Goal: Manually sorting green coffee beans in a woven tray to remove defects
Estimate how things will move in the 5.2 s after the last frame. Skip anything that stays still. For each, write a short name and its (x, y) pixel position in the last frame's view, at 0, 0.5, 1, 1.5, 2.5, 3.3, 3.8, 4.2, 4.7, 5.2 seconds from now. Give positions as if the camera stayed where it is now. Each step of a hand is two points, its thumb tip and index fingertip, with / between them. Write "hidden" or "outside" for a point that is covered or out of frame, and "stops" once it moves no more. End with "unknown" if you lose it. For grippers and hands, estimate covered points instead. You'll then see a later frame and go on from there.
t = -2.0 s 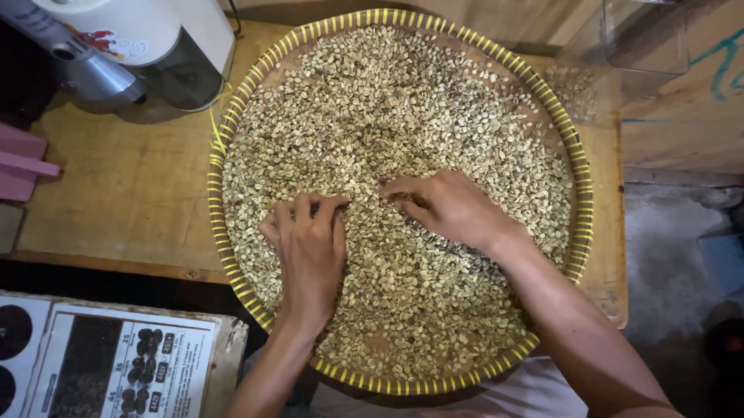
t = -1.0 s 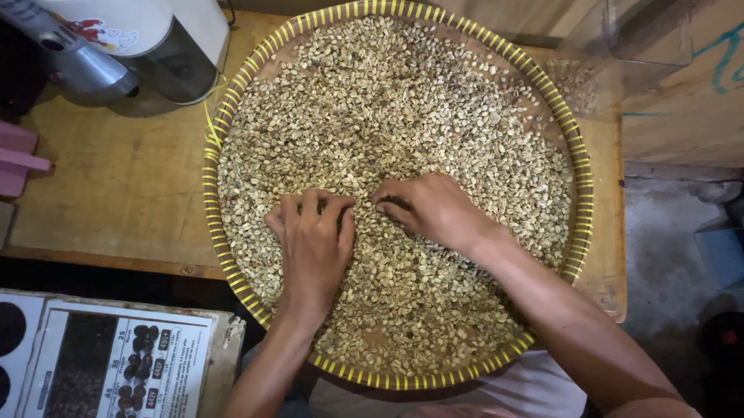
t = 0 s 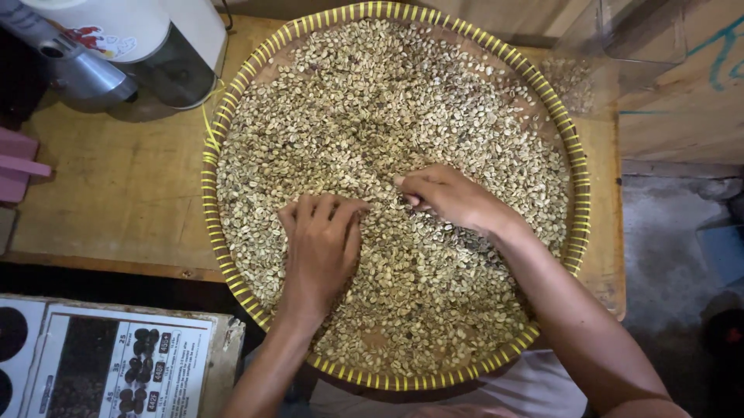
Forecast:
left hand: (355, 220)/(365, 213) (367, 226)/(360, 208) (380, 237)/(365, 217) (357, 215)/(352, 208) (356, 216)/(355, 210) (336, 216)/(348, 204) (341, 215)/(347, 198) (341, 215)/(349, 200) (347, 216)/(353, 211) (326, 210)/(330, 196)
right hand: (408, 175)/(413, 205) (400, 180)/(401, 216) (397, 209)/(393, 207) (392, 218)/(387, 204) (387, 219)/(377, 208) (403, 195)/(387, 187) (386, 205)/(367, 191) (378, 205)/(365, 195) (377, 214)/(364, 209) (375, 220)/(359, 210)

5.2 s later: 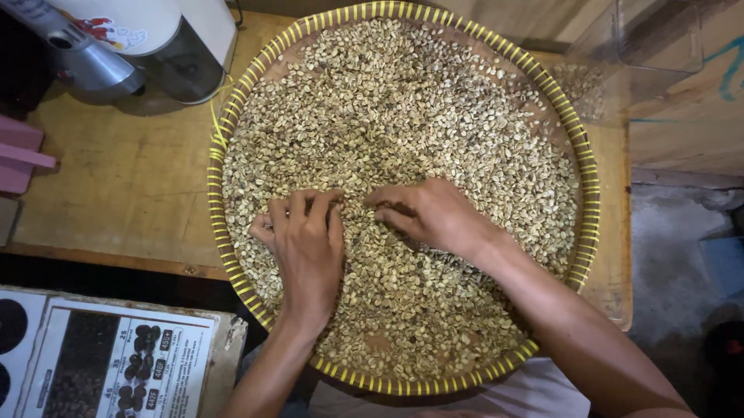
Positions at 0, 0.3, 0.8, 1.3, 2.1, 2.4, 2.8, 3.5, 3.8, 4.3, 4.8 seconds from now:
left hand: (334, 210)/(338, 197) (354, 214)/(344, 198) (330, 214)/(343, 203) (330, 204)/(335, 197) (338, 207)/(338, 200) (339, 208)/(339, 203) (340, 208)/(340, 201) (369, 215)/(365, 190) (389, 231)/(415, 214) (320, 197)/(336, 181) (323, 203)/(325, 182)
right hand: (383, 222)/(367, 211) (392, 198)/(382, 195) (397, 206)/(382, 201) (382, 221)/(366, 216) (375, 245)/(371, 242) (382, 223)/(372, 216) (402, 210)/(383, 206) (436, 142)/(435, 154) (441, 141)/(417, 140) (446, 136)/(421, 132) (387, 208)/(387, 200)

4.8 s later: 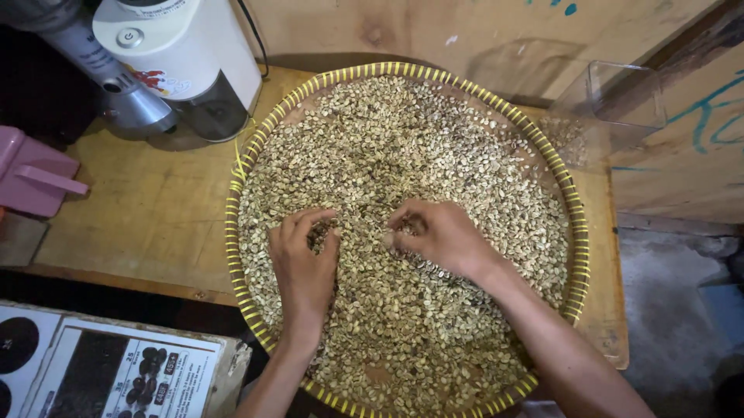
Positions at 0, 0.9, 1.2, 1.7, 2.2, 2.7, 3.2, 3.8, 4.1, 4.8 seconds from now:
left hand: (332, 235)/(335, 216) (333, 238)/(341, 228) (342, 244)/(347, 227) (362, 249)/(357, 235) (363, 251)/(362, 231) (361, 251)/(368, 246) (361, 248)/(364, 245) (360, 250)/(363, 247) (361, 250)/(362, 249) (362, 249)/(369, 249)
right hand: (390, 241)/(391, 233) (364, 279)/(359, 256) (398, 221)/(386, 216) (377, 250)/(369, 243) (382, 246)/(379, 251) (423, 199)/(418, 210) (379, 253)/(375, 252) (379, 252)/(371, 246) (378, 250)/(372, 247) (411, 209)/(404, 221)

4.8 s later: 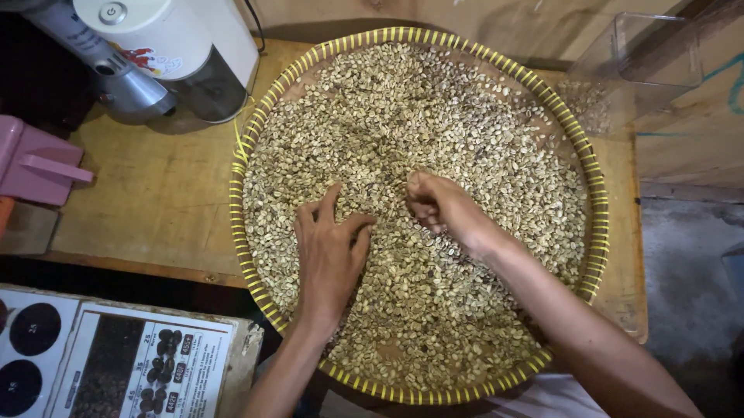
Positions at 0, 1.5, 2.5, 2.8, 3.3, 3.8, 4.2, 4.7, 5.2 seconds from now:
left hand: (367, 229)/(375, 228) (356, 225)/(364, 212) (359, 228)/(365, 220) (358, 226)/(364, 217) (361, 227)/(365, 215) (364, 225)/(368, 215) (366, 225)/(368, 216) (383, 233)/(379, 222) (392, 236)/(393, 238)
right hand: (418, 186)/(410, 199) (413, 207)/(406, 201) (390, 239)/(383, 230) (386, 240)/(385, 239) (393, 223)/(392, 221) (420, 188)/(420, 193) (423, 173)/(404, 187) (467, 136)/(443, 127) (445, 165)/(416, 149)

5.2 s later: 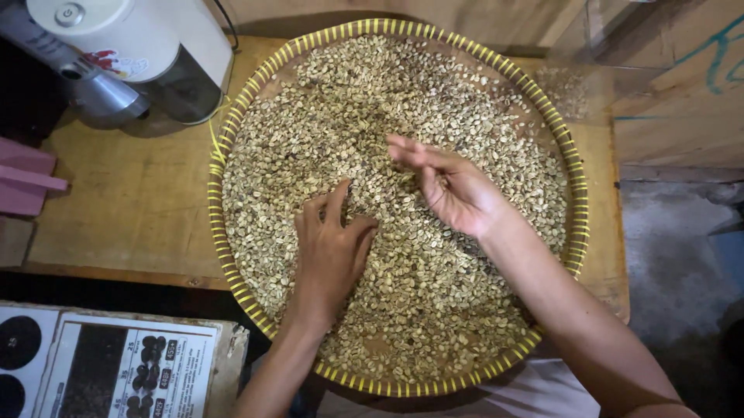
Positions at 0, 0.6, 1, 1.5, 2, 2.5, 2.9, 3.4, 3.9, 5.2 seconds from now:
small handful of defective coffee beans: (443, 181) (436, 180) (432, 186) (404, 217) hidden hidden hidden hidden hidden hidden
left hand: (373, 232)/(374, 233) (381, 239)/(378, 235) (373, 222)/(370, 219) (368, 223)/(363, 213) (343, 219)/(343, 204) (343, 222)/(347, 210) (339, 216)/(344, 205) (330, 223)/(344, 209) (351, 222)/(357, 211) (386, 240)/(367, 220)
right hand: (421, 158)/(393, 143) (441, 125)/(387, 131) (430, 134)/(381, 143) (389, 177)/(357, 200) (428, 140)/(426, 161) (405, 187)/(413, 187) (383, 221)/(399, 216) (418, 188)/(420, 180) (424, 204)/(411, 199) (393, 230)/(397, 213)

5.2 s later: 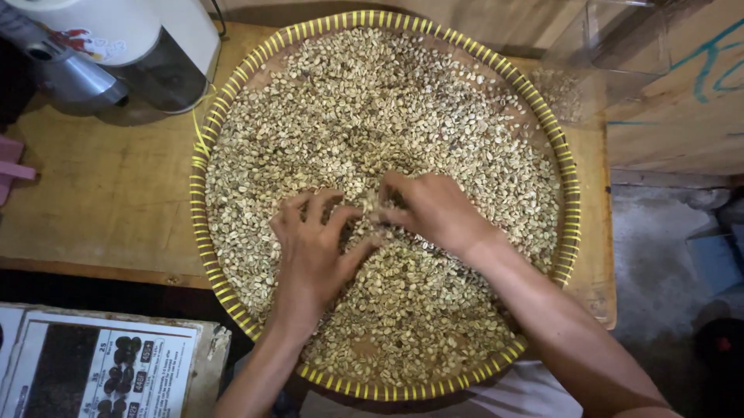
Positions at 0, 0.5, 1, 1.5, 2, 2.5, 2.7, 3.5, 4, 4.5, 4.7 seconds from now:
left hand: (376, 240)/(357, 219) (326, 225)/(340, 214) (347, 225)/(351, 214) (346, 225)/(350, 213) (346, 224)/(350, 213) (347, 226)/(351, 213) (347, 225)/(351, 213) (356, 231)/(360, 223) (354, 230)/(360, 225) (364, 236)/(369, 228) (369, 237)/(372, 230)
right hand: (384, 230)/(388, 212) (405, 188)/(400, 182) (410, 186)/(398, 178) (411, 240)/(393, 205) (405, 212)/(386, 201) (411, 192)/(396, 186) (413, 204)/(397, 193) (403, 196)/(393, 194) (396, 202)/(390, 198) (410, 184)/(397, 173) (404, 190)/(389, 201)

